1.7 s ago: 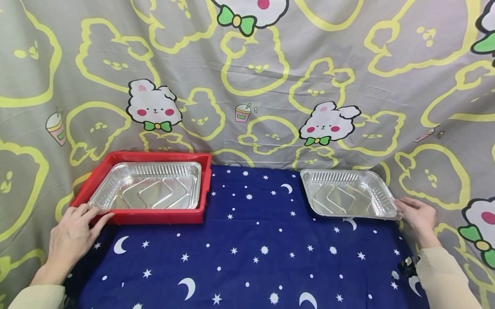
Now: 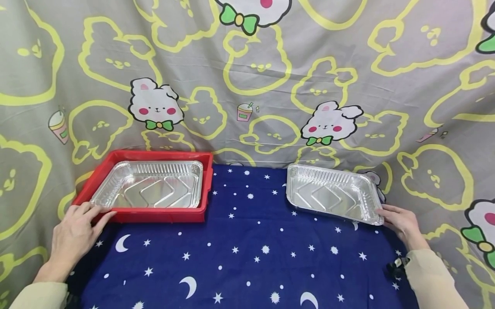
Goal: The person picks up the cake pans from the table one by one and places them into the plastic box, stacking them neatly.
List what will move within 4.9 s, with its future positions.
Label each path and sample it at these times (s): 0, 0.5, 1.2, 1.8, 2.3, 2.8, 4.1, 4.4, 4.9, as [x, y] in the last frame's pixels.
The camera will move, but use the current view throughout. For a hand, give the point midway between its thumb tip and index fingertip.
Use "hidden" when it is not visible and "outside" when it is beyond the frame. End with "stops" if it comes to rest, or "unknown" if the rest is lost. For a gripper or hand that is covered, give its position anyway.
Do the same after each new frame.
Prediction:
silver aluminum foil cake pan: [334, 194] [324, 194] [310, 194] [300, 192] [288, 186] [279, 180] [252, 167] [239, 165] [219, 163]
right hand: [381, 210] [369, 214] [356, 213] [346, 209] [335, 202] [326, 196] [299, 182] [288, 179] [268, 178]

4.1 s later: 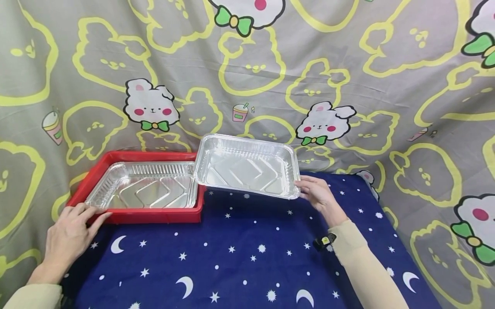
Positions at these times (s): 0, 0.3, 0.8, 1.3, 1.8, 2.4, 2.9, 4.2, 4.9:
silver aluminum foil cake pan: [247, 167] [235, 165] [215, 163] [197, 163] [180, 163] [165, 166] [154, 169] [148, 182] [147, 183]
right hand: [294, 181] [283, 178] [264, 177] [246, 175] [229, 174] [213, 174] [201, 174] [191, 184] [191, 185]

